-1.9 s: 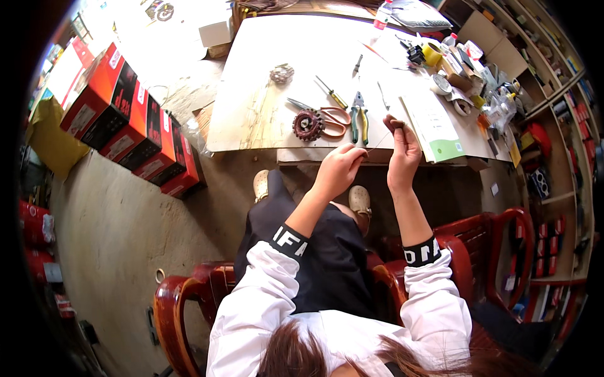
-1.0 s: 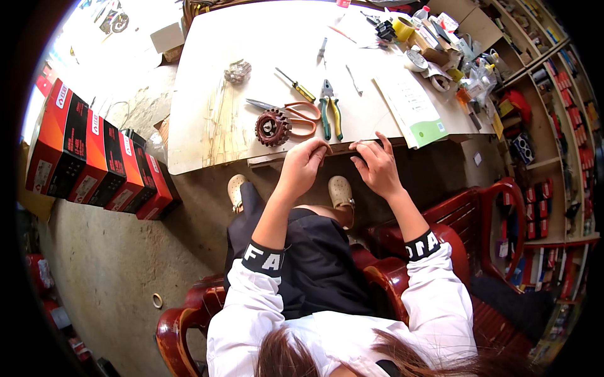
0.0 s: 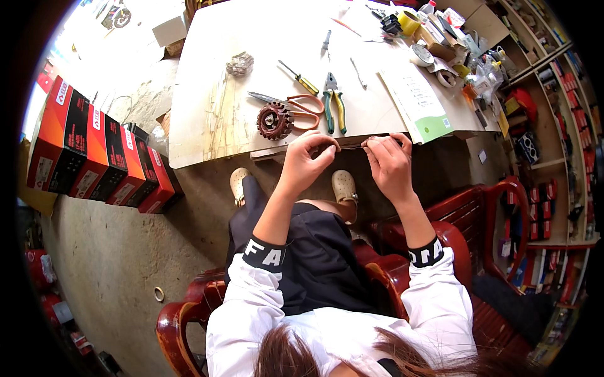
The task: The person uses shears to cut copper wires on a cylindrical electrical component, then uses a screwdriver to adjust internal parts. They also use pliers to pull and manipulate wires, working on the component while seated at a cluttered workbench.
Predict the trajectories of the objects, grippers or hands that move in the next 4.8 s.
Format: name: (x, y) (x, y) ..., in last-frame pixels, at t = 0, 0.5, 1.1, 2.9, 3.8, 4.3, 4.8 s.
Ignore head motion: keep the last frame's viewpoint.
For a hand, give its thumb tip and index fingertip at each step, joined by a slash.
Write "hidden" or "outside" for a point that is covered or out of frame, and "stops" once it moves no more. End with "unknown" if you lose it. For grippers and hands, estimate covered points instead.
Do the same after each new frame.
dark red toothed cylindrical stator: (275, 122) (275, 122) (275, 122) (288, 125) (285, 120) (290, 128) (295, 130)
thin copper wire: (355, 147) (357, 144) (356, 138) (333, 139) (338, 162) (370, 111) (365, 100)
left hand: (334, 149)/(335, 147) (332, 152)/(331, 152) (335, 147)/(334, 145) (291, 138)/(286, 104) (303, 133)/(268, 104) (292, 147)/(285, 105) (289, 147)/(297, 107)
right hand: (368, 148)/(368, 146) (367, 151)/(364, 145) (367, 148)/(363, 142) (345, 143)/(346, 142) (342, 165)/(339, 173) (380, 98)/(374, 97) (378, 94)/(368, 96)

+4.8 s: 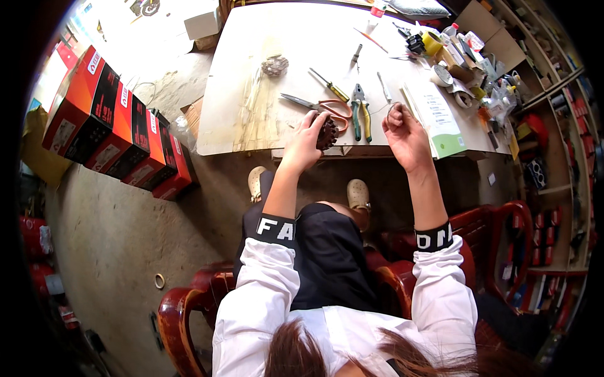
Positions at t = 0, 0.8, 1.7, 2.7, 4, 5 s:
dark red toothed cylindrical stator: (324, 133) (323, 130) (327, 132) (326, 125) (319, 121) (317, 120)
thin copper wire: (392, 112) (366, 199) (435, 71) (407, 190) hidden (414, 230)
left hand: (315, 149)/(326, 112) (325, 149)/(319, 108) (316, 147)/(332, 114) (334, 145)/(317, 108) (320, 140)/(311, 100) (417, 209)/(436, 201)
right hand: (403, 108)/(395, 108) (390, 236)/(390, 241) (449, 64)/(443, 62) (474, 245)/(470, 252) (459, 180)/(457, 185) (418, 222)/(409, 227)

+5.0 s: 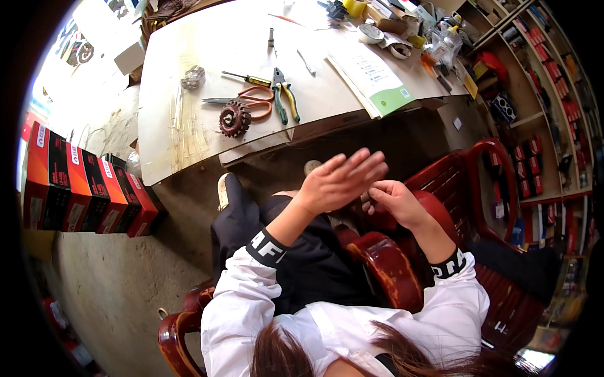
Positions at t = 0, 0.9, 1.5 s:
thin copper wire: (366, 200) (364, 163) (350, 159)
left hand: (362, 177)/(380, 164) (353, 185)/(354, 179) (342, 171)/(348, 163)
right hand: (370, 190)/(362, 198) (367, 159)/(361, 156) (359, 169)/(354, 164)

